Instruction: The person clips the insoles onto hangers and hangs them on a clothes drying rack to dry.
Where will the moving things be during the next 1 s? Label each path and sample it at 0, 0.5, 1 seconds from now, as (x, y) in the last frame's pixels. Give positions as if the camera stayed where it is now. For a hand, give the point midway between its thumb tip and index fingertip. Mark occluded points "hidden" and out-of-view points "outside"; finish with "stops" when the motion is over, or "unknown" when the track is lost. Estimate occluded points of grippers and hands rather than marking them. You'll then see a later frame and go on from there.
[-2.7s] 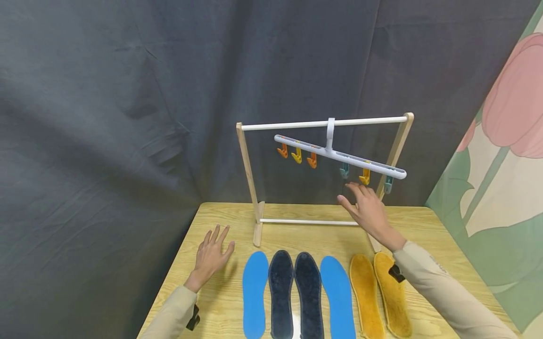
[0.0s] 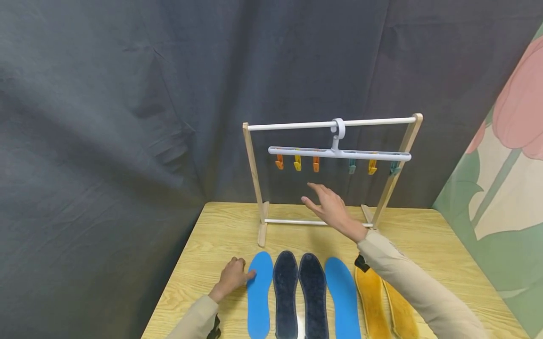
right hand: (311, 191) (296, 183) (289, 177)

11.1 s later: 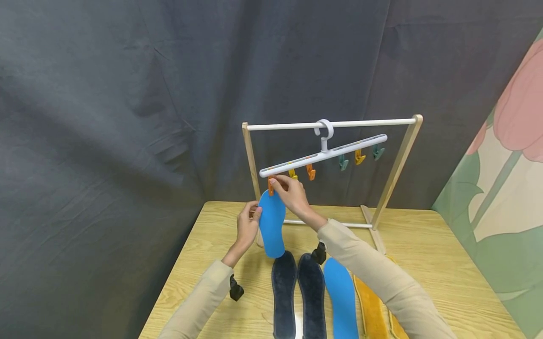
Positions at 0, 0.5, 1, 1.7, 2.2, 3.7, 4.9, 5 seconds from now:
blue insole: (271, 223) (272, 219) (281, 216) stops
left hand: (267, 205) (267, 204) (268, 201) (275, 199) (280, 199) (297, 177) stops
right hand: (278, 179) (279, 183) (287, 189) (295, 197) (301, 208) (295, 263) stops

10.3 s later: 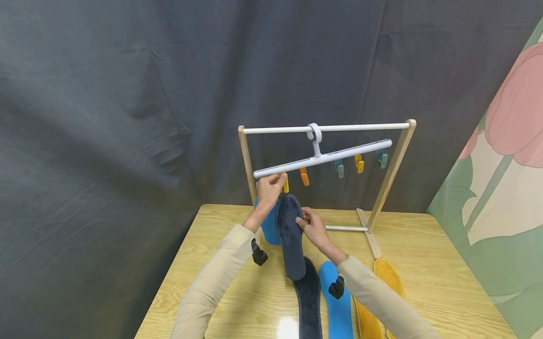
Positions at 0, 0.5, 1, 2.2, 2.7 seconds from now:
dark plush insole: (291, 236) (291, 233) (291, 231) (291, 229) (287, 226)

